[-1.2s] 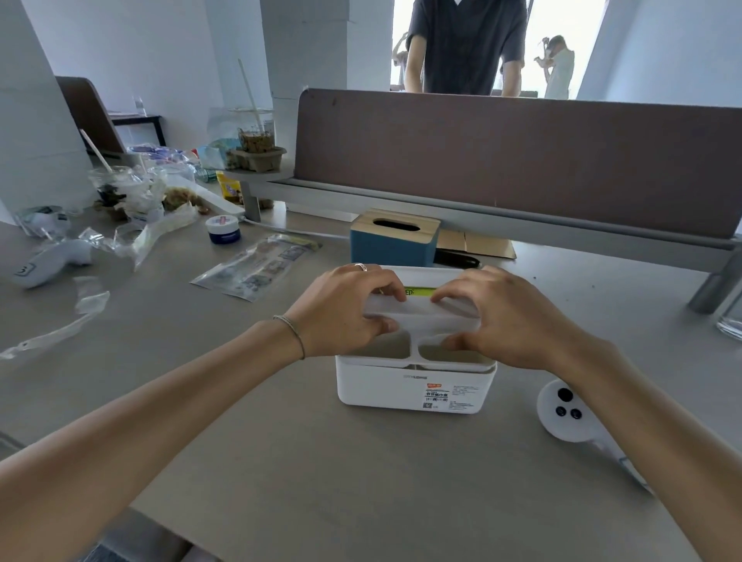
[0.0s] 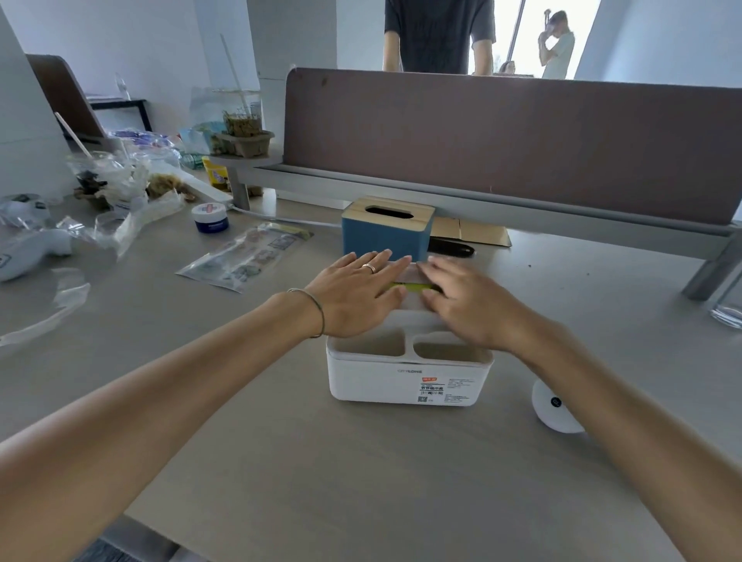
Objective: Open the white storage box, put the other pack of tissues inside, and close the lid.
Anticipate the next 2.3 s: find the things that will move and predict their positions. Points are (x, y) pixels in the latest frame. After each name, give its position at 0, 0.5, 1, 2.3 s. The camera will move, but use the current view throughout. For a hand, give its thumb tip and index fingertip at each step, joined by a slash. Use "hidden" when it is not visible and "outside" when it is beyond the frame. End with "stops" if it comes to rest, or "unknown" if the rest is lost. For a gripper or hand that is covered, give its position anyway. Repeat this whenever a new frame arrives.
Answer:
white storage box: (407, 352) (407, 352) (406, 344) (482, 266)
white slotted box lid: (413, 289) (407, 290) (406, 288) (488, 228)
left hand: (403, 287)/(408, 253) (405, 290)/(410, 255) (377, 308)/(375, 275) (503, 247)/(503, 239)
right hand: (423, 285)/(420, 259) (412, 287)/(418, 258) (437, 307)/(449, 276) (508, 246)/(514, 225)

